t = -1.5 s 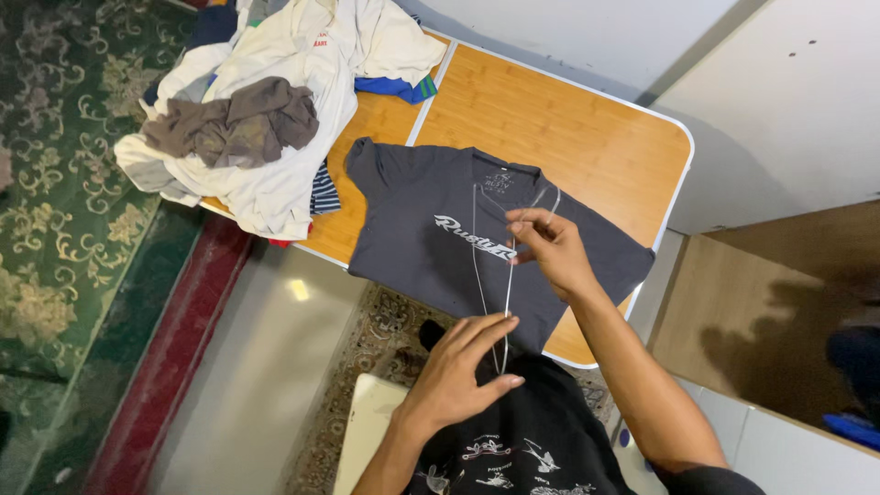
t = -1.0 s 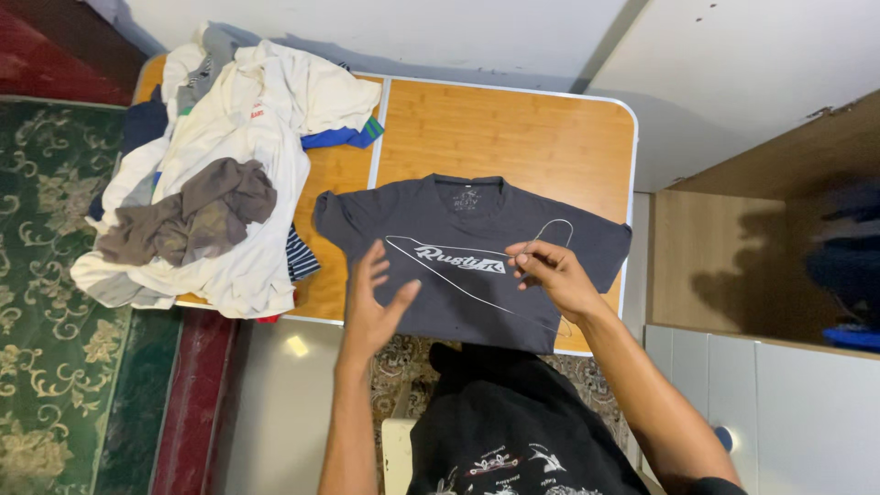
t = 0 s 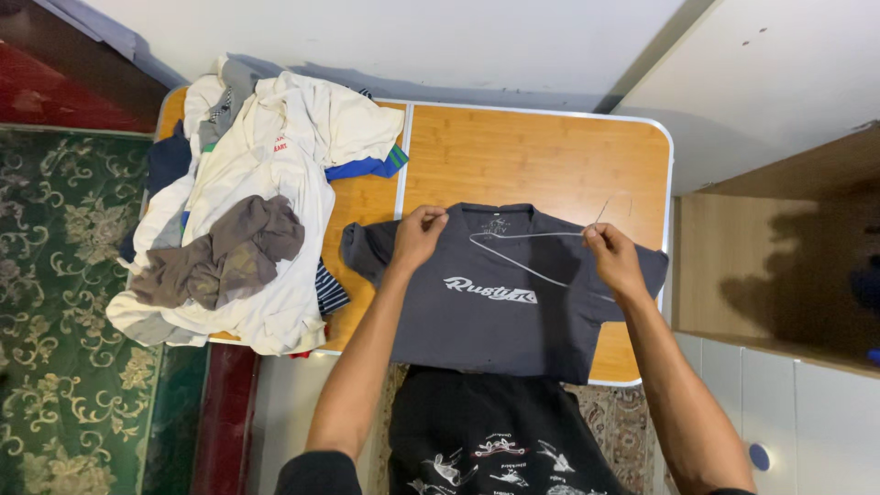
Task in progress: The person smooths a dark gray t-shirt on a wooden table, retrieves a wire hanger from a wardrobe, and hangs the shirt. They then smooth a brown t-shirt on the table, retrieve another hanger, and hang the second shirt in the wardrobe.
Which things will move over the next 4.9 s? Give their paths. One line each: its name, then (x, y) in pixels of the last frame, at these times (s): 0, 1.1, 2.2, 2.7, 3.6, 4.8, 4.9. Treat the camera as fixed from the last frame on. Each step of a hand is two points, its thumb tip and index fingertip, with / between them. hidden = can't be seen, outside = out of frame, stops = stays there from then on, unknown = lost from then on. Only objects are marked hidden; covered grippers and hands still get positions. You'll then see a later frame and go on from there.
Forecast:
wire hanger: (557, 250) (546, 230) (475, 232) (464, 227) (453, 215) (504, 205) (503, 204)
left hand: (445, 219)/(442, 214) (459, 217)/(456, 214) (464, 220)/(459, 211) (455, 217)/(451, 217) (434, 205)/(433, 210) (501, 191)/(499, 184) (488, 198)/(486, 186)
right hand: (589, 230)/(583, 235) (551, 198)/(553, 203) (469, 218)/(470, 216) (542, 226)/(531, 206) (551, 217)/(552, 219) (555, 211)/(559, 209) (556, 210)/(560, 208)

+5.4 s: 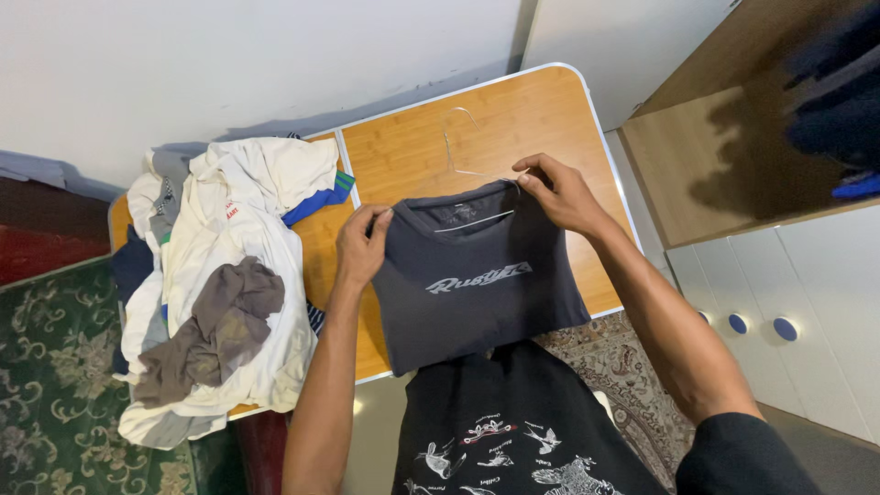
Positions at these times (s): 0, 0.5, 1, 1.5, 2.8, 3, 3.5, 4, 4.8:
dark gray t-shirt with white logo: (476, 282) (527, 273) (550, 252) (548, 270) (756, 327) (842, 364) outside outside outside
wire hanger: (457, 186) (496, 160) (558, 121) (535, 160) (849, 266) outside outside outside outside
left hand: (389, 213)/(388, 212) (424, 204)/(418, 200) (404, 201)/(401, 208) (461, 194)/(453, 191) (749, 289)/(737, 293) (833, 351)/(819, 353) outside outside outside
right hand: (521, 178)/(519, 170) (602, 148)/(597, 155) (661, 124)/(653, 133) (635, 156)/(624, 164) outside outside outside outside outside

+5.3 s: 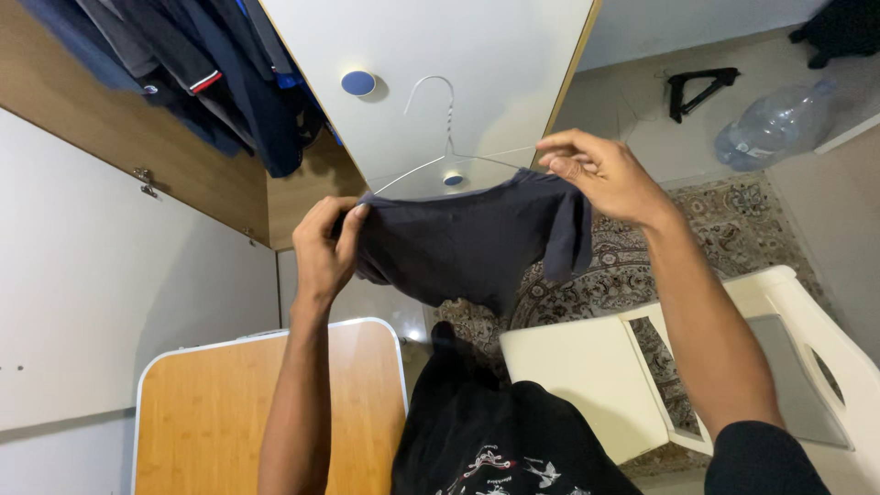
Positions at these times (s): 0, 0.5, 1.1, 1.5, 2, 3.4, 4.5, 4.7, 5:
dark gray t-shirt with white logo: (470, 241) (413, 181) (464, 134) (461, 125) (414, 109) (216, 67) (124, 99) (104, 118) (58, 119)
wire hanger: (451, 162) (398, 100) (415, 52) (436, 40) (403, 23) outside (30, 62) (10, 85) outside
left hand: (361, 205)/(359, 205) (323, 144)/(323, 148) (340, 88)/(343, 98) (361, 88)/(361, 91) (337, 80)/(335, 86) outside (78, 127)/(90, 119) (37, 136)/(54, 128) outside/(8, 125)
right hand: (546, 161)/(538, 147) (513, 136)/(512, 121) (582, 138)/(582, 136) (584, 102)/(597, 68) (499, 53)/(496, 36) (306, 5)/(301, 24) (181, 95)/(163, 85) (116, 57)/(96, 27) (60, 26)/(59, 32)

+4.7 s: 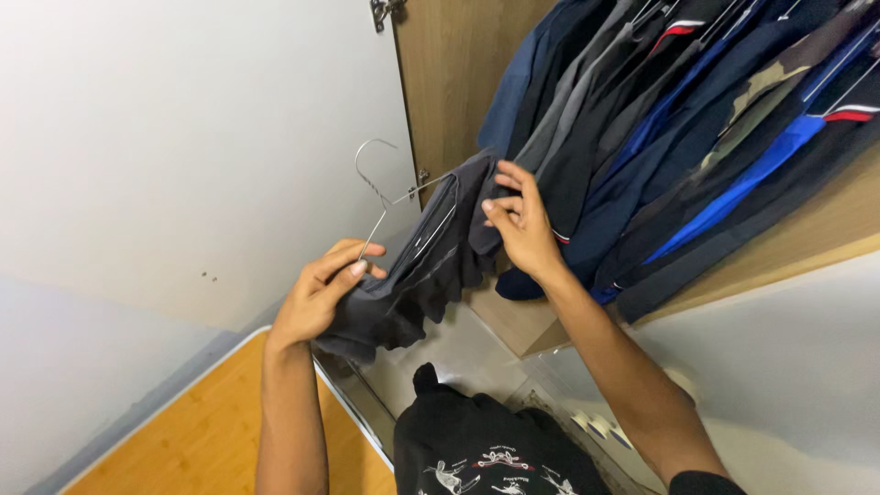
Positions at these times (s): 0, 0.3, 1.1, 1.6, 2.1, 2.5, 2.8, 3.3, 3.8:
dark gray t-shirt with white logo: (424, 268) (395, 238) (419, 154) (466, 98) (491, 49) (518, 20) (546, 46) (535, 54) (509, 72)
wire hanger: (395, 210) (373, 162) (443, 20) outside outside outside outside outside outside
left hand: (364, 266)/(382, 256) (332, 236)/(355, 228) (409, 122)/(417, 102) (472, 18)/(481, 0) outside outside outside outside outside
right hand: (488, 206)/(504, 165) (479, 131)/(472, 128) (520, 23)/outside (535, 6)/outside outside outside outside outside (553, 4)/outside

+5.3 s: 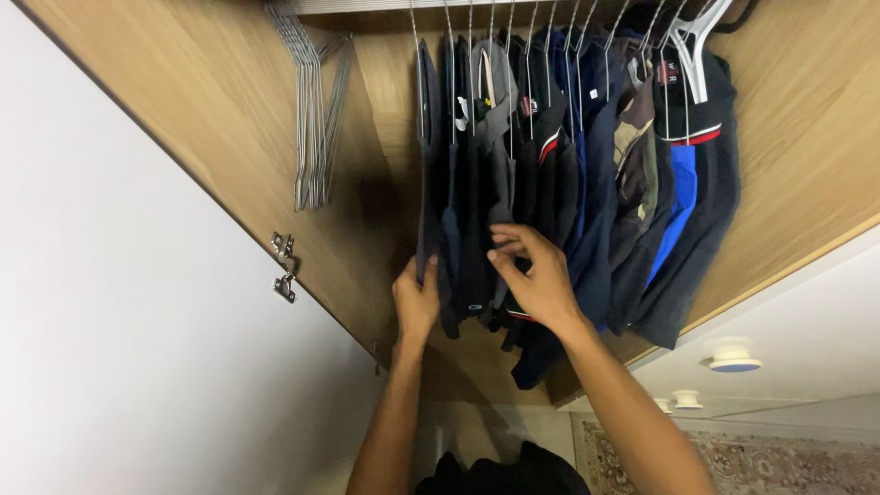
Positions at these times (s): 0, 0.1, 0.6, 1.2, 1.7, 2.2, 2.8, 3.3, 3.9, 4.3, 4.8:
dark gray t-shirt with white logo: (429, 206) (426, 210) (386, 236) (386, 236) (386, 236) (386, 236) hidden hidden hidden hidden hidden
left hand: (432, 256)/(434, 251) (430, 267)/(427, 259) (387, 323)/(362, 304) (346, 461)/(352, 458) outside outside outside outside outside outside outside
right hand: (493, 255)/(494, 226) (492, 261)/(495, 231) (464, 307)/(457, 302) (415, 371)/(425, 382) outside outside outside outside outside outside outside

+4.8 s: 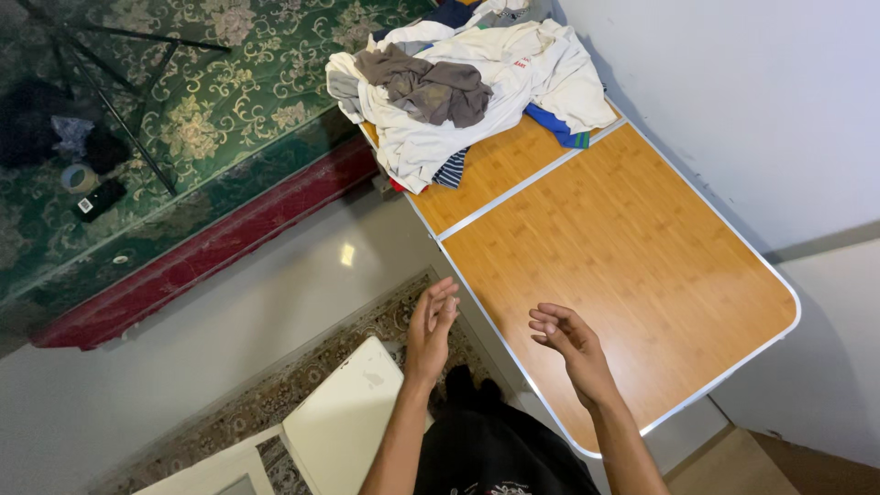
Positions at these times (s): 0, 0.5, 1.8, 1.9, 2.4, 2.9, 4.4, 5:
brown t-shirt: (426, 87) (426, 87) (426, 87) (426, 87) (398, 108) (394, 95) (515, 266) (546, 256)
left hand: (449, 300)/(451, 281) (451, 292)/(452, 275) (357, 139)/(350, 124) (360, 129)/(351, 112) (365, 126)/(359, 98) (365, 117)/(353, 73) (540, 181)/(532, 185) (516, 165)/(533, 166)
right hand: (548, 324)/(540, 307) (541, 305)/(533, 289) (396, 156)/(402, 147) (385, 141)/(392, 131) (380, 129)/(373, 97) (384, 100)/(392, 91) (567, 288)/(589, 278) (654, 248)/(665, 239)

